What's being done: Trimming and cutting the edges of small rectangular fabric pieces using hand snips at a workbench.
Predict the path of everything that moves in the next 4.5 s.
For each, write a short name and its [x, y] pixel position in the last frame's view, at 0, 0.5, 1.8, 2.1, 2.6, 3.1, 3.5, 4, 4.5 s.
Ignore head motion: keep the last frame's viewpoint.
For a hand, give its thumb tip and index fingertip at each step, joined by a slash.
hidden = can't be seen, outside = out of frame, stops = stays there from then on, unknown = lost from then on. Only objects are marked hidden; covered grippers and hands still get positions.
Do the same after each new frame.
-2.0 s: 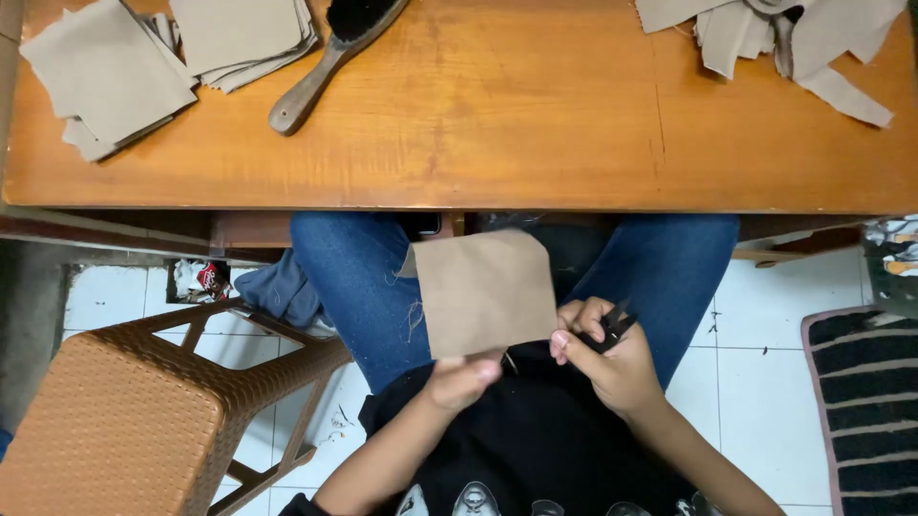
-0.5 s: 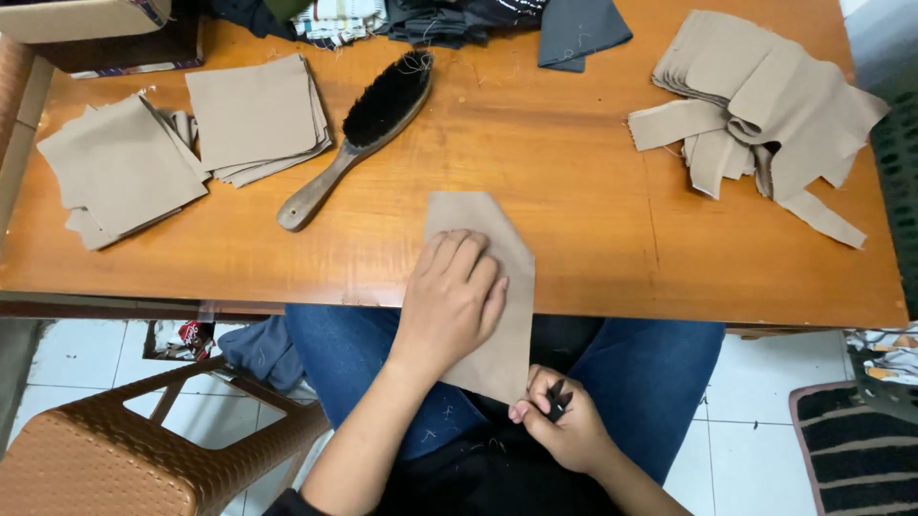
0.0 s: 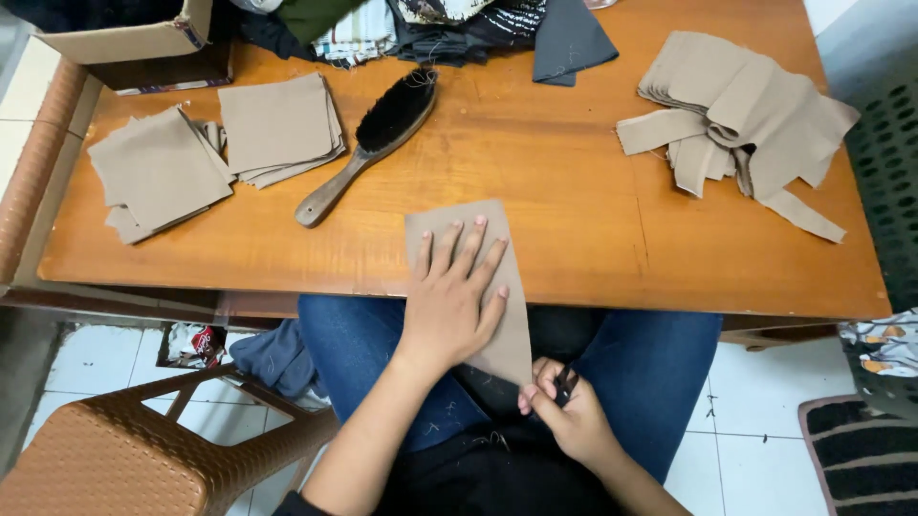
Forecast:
beige rectangular fabric piece: [470, 287] [478, 230] [489, 229] [491, 234] [494, 240] stops
black thread snips: [562, 386] [566, 365] [556, 369] stops
left hand: [505, 290]/[505, 240] [482, 210]/[490, 163] [545, 323]/[549, 357] [549, 325]/[556, 358] [547, 329]/[553, 358] [547, 331]/[554, 359] [547, 330]/[554, 364] [547, 334]/[553, 367] [547, 338]/[551, 368]
right hand: [529, 387]/[551, 400] [545, 353]/[551, 370] [565, 343]/[541, 370] [566, 344]/[545, 376] stops

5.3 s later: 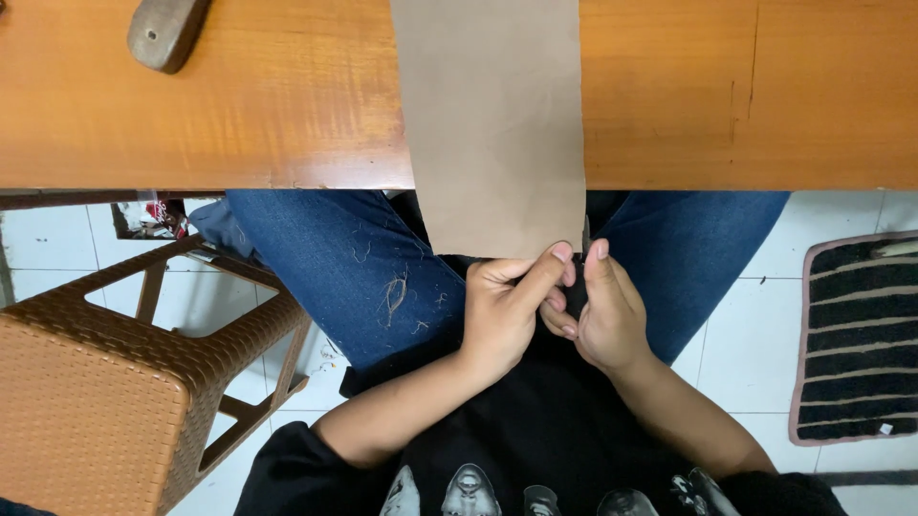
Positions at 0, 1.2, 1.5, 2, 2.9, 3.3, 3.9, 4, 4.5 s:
beige rectangular fabric piece: [493, 97] [495, 101] [495, 101] [498, 102] [498, 108] [496, 107] [495, 111] [496, 116] [500, 126]
left hand: [574, 249]/[579, 285] [569, 253]/[575, 287] [569, 253]/[574, 290] [570, 257]/[575, 293] [572, 262]/[576, 298] [573, 268]/[580, 290] [557, 245]/[557, 239] [557, 249]/[557, 251] [558, 265]/[555, 258]

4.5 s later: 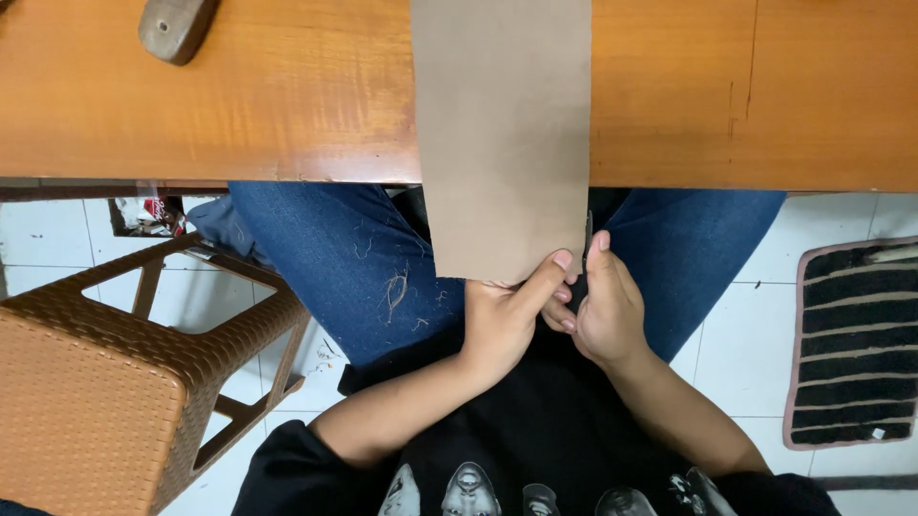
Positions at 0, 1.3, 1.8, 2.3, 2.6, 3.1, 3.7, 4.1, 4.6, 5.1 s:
beige rectangular fabric piece: [505, 125] [507, 125] [506, 123] [508, 126] [509, 126] [509, 126] [508, 115] [504, 103] stops
left hand: [560, 262]/[558, 255] [561, 277]/[554, 249] [560, 287]/[553, 251] [560, 293]/[551, 251] [559, 296]/[550, 250] [557, 300]/[549, 248] [540, 289]/[533, 232] [496, 260]/[482, 200] [480, 252]/[476, 223] [487, 227]/[473, 209]
right hand: [602, 235]/[566, 282] [606, 232]/[569, 284] [603, 227]/[559, 273] [606, 221]/[548, 267] [607, 223]/[551, 268] [607, 224]/[552, 265] [565, 231]/[553, 244] [518, 196]/[530, 181] [528, 57]/[540, 50] [513, 78]/[520, 88]

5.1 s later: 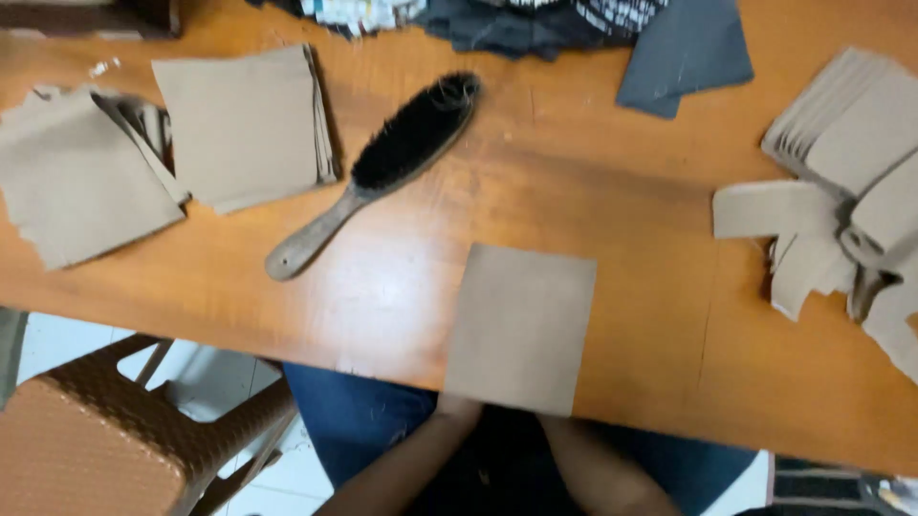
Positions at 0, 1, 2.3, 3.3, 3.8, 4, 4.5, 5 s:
beige rectangular fabric piece: [519, 338] [519, 338] [519, 338] [510, 357] [515, 385] [508, 370] [496, 367] [505, 410]
left hand: [488, 388]/[479, 368] outside/[428, 490] [461, 472]/[454, 428] [466, 454]/[469, 432] [461, 483]/[458, 495] [453, 477]/[464, 480] [441, 475]/[452, 472] outside/[478, 498]
right hand: [532, 274]/[536, 284] [519, 411]/[525, 394] [519, 448]/[523, 425] [518, 496]/[531, 509] outside outside/[605, 508] outside outside

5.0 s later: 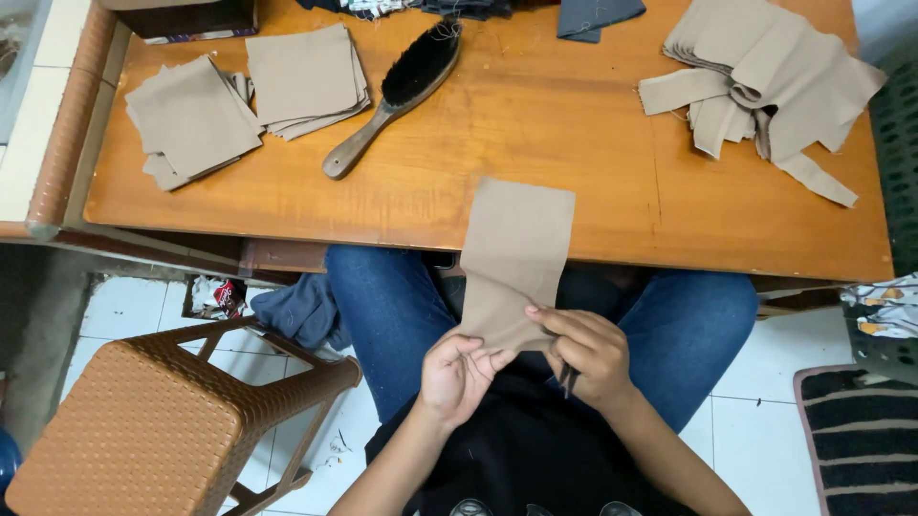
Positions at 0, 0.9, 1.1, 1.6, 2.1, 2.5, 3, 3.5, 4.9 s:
beige rectangular fabric piece: [515, 267] [500, 226] [496, 216] [496, 216] [496, 216] [496, 216] [493, 221] [513, 232] [516, 243]
black thread snips: [569, 378] [637, 287] [641, 296] [588, 305] [583, 303] [581, 317] [582, 318] [591, 319] [596, 317]
left hand: [483, 340]/[502, 315] [560, 259]/[567, 215] [556, 252]/[562, 202] unknown
right hand: [540, 331]/[569, 363] [599, 266]/[620, 296] [601, 281]/[617, 306] [565, 290]/[568, 306] [560, 291]/[562, 311] [588, 297]/[556, 312] [598, 299]/[565, 319] [610, 294]/[577, 320] [614, 297]/[584, 324]

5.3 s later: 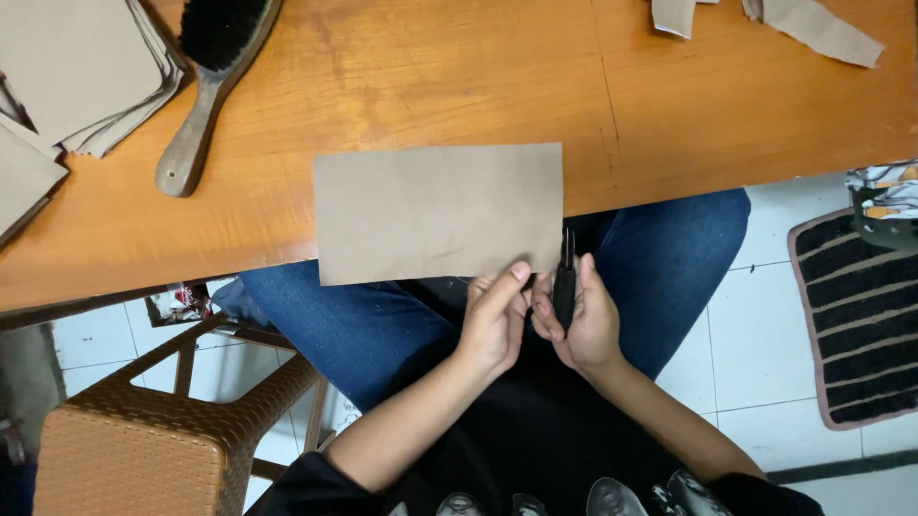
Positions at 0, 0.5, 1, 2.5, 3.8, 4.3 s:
beige rectangular fabric piece: [440, 214] [438, 214] [439, 242] stops
left hand: [535, 263]/[544, 278] [547, 242]/[559, 233] [550, 256]/[549, 266] [549, 261]/[550, 278] [548, 266]/[551, 286] [548, 266]/[551, 287]
right hand: [588, 257]/[548, 284] [592, 258]/[560, 278] [574, 260]/[552, 321] [572, 253]/[534, 300] stops

